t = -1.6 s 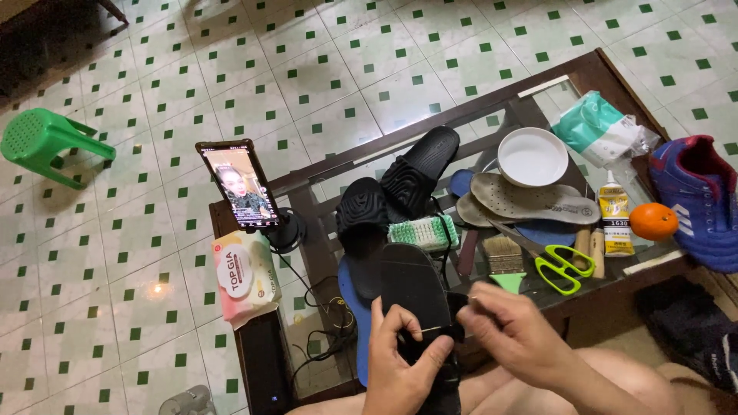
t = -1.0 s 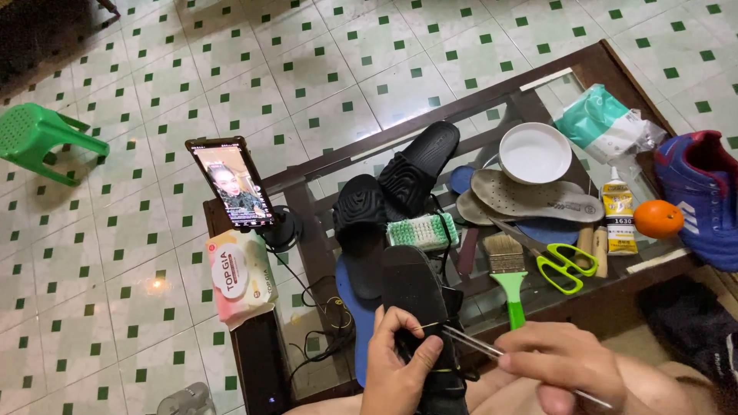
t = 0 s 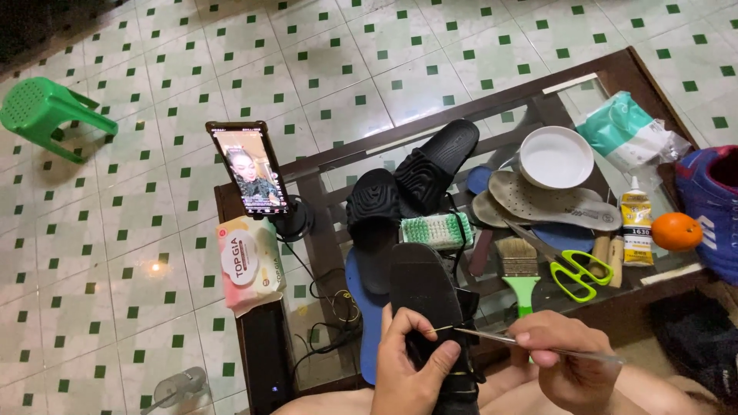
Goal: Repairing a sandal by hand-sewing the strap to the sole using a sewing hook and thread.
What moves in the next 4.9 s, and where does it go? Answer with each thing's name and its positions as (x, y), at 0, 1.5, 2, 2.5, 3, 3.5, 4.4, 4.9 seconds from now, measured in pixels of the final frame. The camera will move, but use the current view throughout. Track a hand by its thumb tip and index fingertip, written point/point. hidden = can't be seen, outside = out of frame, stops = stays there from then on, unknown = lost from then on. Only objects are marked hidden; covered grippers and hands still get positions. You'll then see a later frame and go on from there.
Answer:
metal tweezers: (537, 345) (531, 326) (514, 309) (571, 315) (549, 327) (534, 323) (538, 309) (561, 327)
right hand: (542, 359)/(520, 342) (561, 327)/(523, 319) (539, 288)/(509, 299) (599, 313)/(563, 309) (584, 327)/(531, 320) (567, 322)/(523, 320) (566, 303)/(535, 309) (602, 332)/(552, 323)

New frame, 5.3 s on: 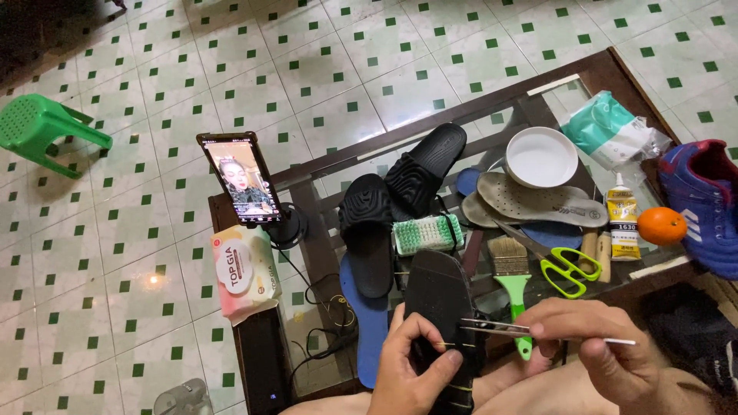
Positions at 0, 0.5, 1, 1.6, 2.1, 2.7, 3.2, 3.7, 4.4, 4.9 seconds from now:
metal tweezers: (547, 333) (533, 339) (562, 314) (533, 310) (545, 364) (555, 351) (536, 311) (530, 353) (521, 316) (506, 307)
left hand: (457, 347)/(436, 352) (458, 351)/(438, 354) (459, 351)/(440, 354) (459, 351)/(438, 353) (448, 339)/(431, 346) (444, 341)/(431, 345) (442, 338)/(430, 345) stops
right hand: (592, 347)/(532, 333) (572, 352)/(520, 343) (610, 341)/(563, 321) (574, 337)/(536, 315) (584, 379)/(541, 358) (542, 356)/(517, 343) (533, 313)/(512, 314) (526, 356)/(510, 362) (526, 318)/(499, 319) (512, 297)/(494, 313)

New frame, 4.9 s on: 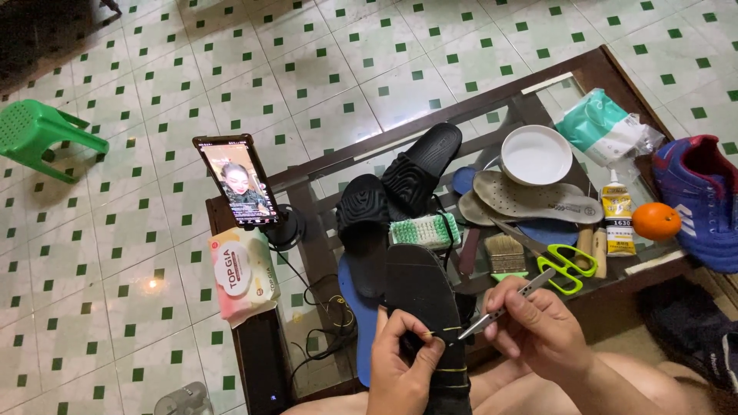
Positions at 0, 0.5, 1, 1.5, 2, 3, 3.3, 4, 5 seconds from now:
black sandal with rubber bands: (429, 325) (433, 327) (424, 321) (428, 325) (425, 325) (421, 323) stops
metal tweezers: (505, 305) (504, 300) (543, 368) (541, 344) (532, 327) (524, 358) (484, 366) (486, 367) (532, 362)
left hand: (439, 334)/(425, 345) (442, 332)/(431, 344) (429, 321)/(420, 330) (433, 328)/(418, 340) (431, 334)/(413, 342) (428, 336)/(408, 346) (427, 338)/(407, 347) (421, 333)/(403, 345) (425, 331)/(406, 345)
right hand: (511, 295)/(494, 311) (511, 288)/(493, 300) (529, 374)/(525, 379) (533, 355)/(510, 343) (535, 332)/(509, 330) (523, 366)/(498, 354) (484, 387)/(480, 368) (497, 389)/(494, 371) (542, 384)/(516, 355)

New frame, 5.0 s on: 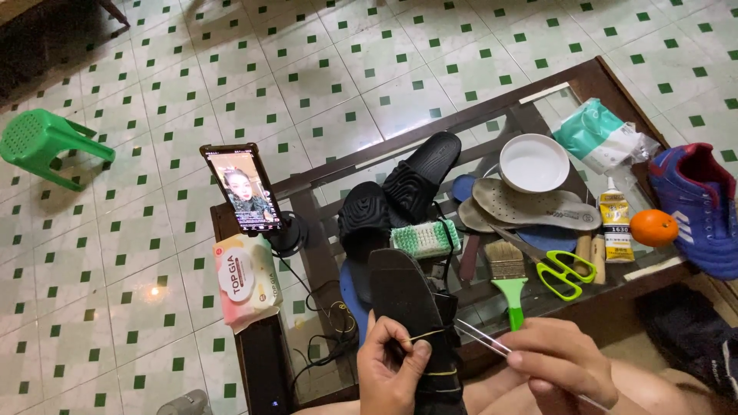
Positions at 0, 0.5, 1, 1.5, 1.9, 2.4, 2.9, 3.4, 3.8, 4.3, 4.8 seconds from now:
metal tweezers: (530, 365) (513, 372) (484, 366) (484, 377) (493, 363) (474, 360) (528, 359) (513, 376) (492, 376) (520, 352) (544, 330)
right hand: (540, 387)/(514, 359) (528, 399)/(497, 366) (492, 397)/(492, 378) (500, 393)/(493, 389) (515, 402)/(498, 365) (487, 401)/(477, 370) (530, 374)/(502, 350) (528, 388)/(490, 357) (503, 398)/(472, 356) (530, 352)/(500, 342) (561, 333)/(527, 320)

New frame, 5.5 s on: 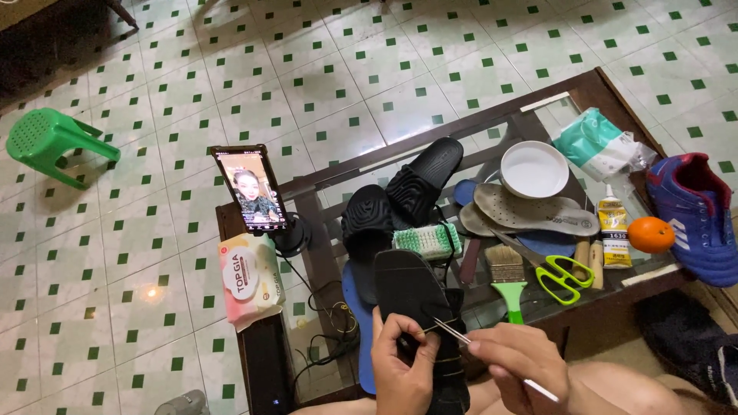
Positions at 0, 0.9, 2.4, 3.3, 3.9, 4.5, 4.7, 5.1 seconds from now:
black sandal with rubber bands: (421, 325) (428, 325) (436, 339) (435, 334) (431, 332) (426, 332) stops
metal tweezers: (496, 359) (590, 332) (477, 371) (567, 338) (536, 362) (548, 354) (538, 352) (517, 347)
left hand: (432, 328)/(419, 343) (435, 330)/(421, 339) (467, 355)/(466, 361) (470, 366)/(433, 350) (466, 359)/(429, 351) (464, 359)/(427, 351) stops
right hand: (500, 372)/(474, 348) (612, 329)/(579, 320) (471, 374)/(476, 371) (556, 349)/(513, 340) (528, 375)/(511, 352) (554, 365)/(524, 351) (554, 368)/(519, 352) (537, 356)/(500, 344)

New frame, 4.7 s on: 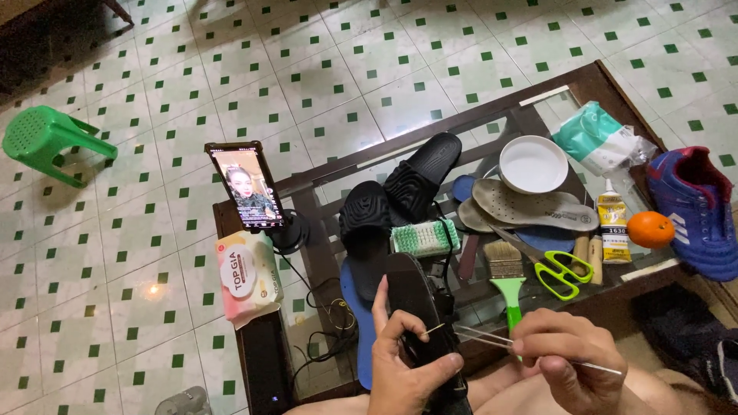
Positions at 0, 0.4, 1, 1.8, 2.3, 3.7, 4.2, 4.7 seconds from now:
black sandal with rubber bands: (423, 330) (420, 328) (421, 329) (421, 328) (423, 330) (431, 333) (443, 335) (446, 336)
metal tweezers: (536, 349) (515, 344) (487, 303) hidden hidden hidden hidden hidden
left hand: (460, 354)/(422, 347) (458, 352)/(422, 345) (459, 353)/(421, 346) (455, 347)/(431, 353) (458, 349)/(434, 360) (452, 342)/(429, 358) (462, 345)/(441, 358) (472, 353)/(456, 360)
right hand: (552, 365)/(517, 349) (535, 353)/(498, 341) (508, 277)/(490, 293) (525, 332)/(503, 334) (466, 357)/(469, 345) (464, 360)/(465, 355) (480, 351)/(483, 354) (476, 386)/(466, 332)

